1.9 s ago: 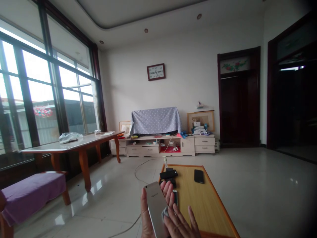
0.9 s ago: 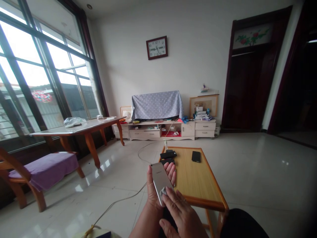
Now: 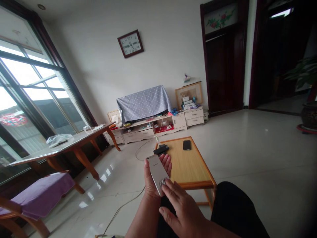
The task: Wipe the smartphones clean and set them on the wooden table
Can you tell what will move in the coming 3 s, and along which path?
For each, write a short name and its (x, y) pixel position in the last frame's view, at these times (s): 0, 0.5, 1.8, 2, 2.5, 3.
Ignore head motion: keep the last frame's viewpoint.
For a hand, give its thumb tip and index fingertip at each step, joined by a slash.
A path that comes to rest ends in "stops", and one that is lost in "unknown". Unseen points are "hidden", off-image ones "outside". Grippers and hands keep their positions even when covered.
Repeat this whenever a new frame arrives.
gold smartphone: (159, 175) (165, 175) (155, 183) (156, 183) (153, 189) (154, 191)
small gray cleaning cloth: (163, 182) (167, 177) (156, 180) (147, 179) (145, 170) (148, 166)
left hand: (148, 160)/(163, 155) (154, 161)/(170, 156) (141, 169)/(159, 160) (144, 170)/(162, 162) (140, 173)/(159, 163) (142, 173)/(159, 162)
right hand: (163, 208)/(162, 185) (168, 202)/(166, 182) (156, 201)/(154, 184) (148, 201)/(146, 183) (147, 192)/(143, 175) (150, 186)/(146, 169)

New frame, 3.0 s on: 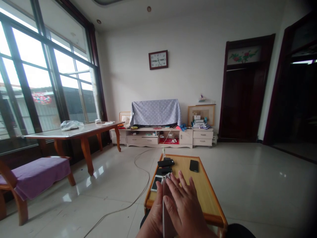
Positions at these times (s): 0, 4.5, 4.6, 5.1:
gold smartphone: (169, 207) hidden (166, 207) (164, 202)
small gray cleaning cloth: (167, 177) (164, 177) (162, 183) (158, 186)
right hand: (167, 200)/(166, 180) (161, 199)/(160, 181) (158, 206)/(159, 185) (157, 212)/(157, 190)

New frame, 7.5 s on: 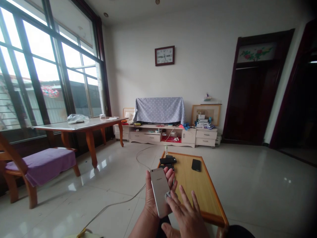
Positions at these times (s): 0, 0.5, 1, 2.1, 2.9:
small gray cleaning cloth: (168, 195) (158, 203) (167, 199) (163, 203) (167, 193)
right hand: (162, 229)/(165, 201) (159, 236)/(160, 205) (160, 232)/(163, 204) (167, 222)/(163, 208) (165, 222)/(165, 198)

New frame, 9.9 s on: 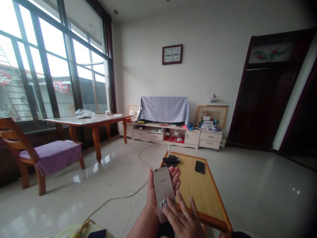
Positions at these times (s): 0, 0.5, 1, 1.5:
gold smartphone: (164, 193) (166, 194) (167, 197) (167, 200)
small gray cleaning cloth: (164, 204) (170, 192) (162, 194) (169, 182)
right hand: (165, 226)/(164, 209) (165, 222)/(167, 197) (162, 224)/(163, 197) (164, 210)/(168, 185)

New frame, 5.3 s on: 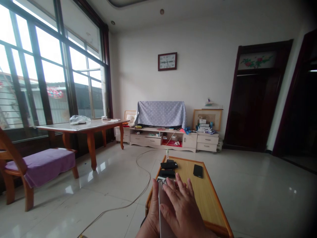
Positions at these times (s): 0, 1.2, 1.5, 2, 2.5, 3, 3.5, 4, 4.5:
gold smartphone: (166, 210) (161, 202) (168, 209) (163, 202) (166, 205) (168, 208) (167, 204) (171, 211) (170, 210)
small gray cleaning cloth: (163, 181) (168, 203) (168, 185) (164, 203) (164, 196) (163, 184) (162, 192) (171, 186) hidden
left hand: (157, 181)/(178, 179) (149, 178)/(171, 176) (159, 181)/(180, 181) (153, 177)/(171, 177) (156, 180)/(176, 180) (160, 181)/(178, 181) (157, 178)/(175, 178) (161, 180)/(179, 181) (162, 180)/(180, 182)
right hand: (163, 208)/(162, 187) (166, 233)/(166, 210) (166, 215)/(166, 191) (163, 223)/(161, 210) (165, 203)/(162, 205) (165, 189)/(162, 192) (165, 198)/(162, 203) (173, 188)/(169, 187) unknown

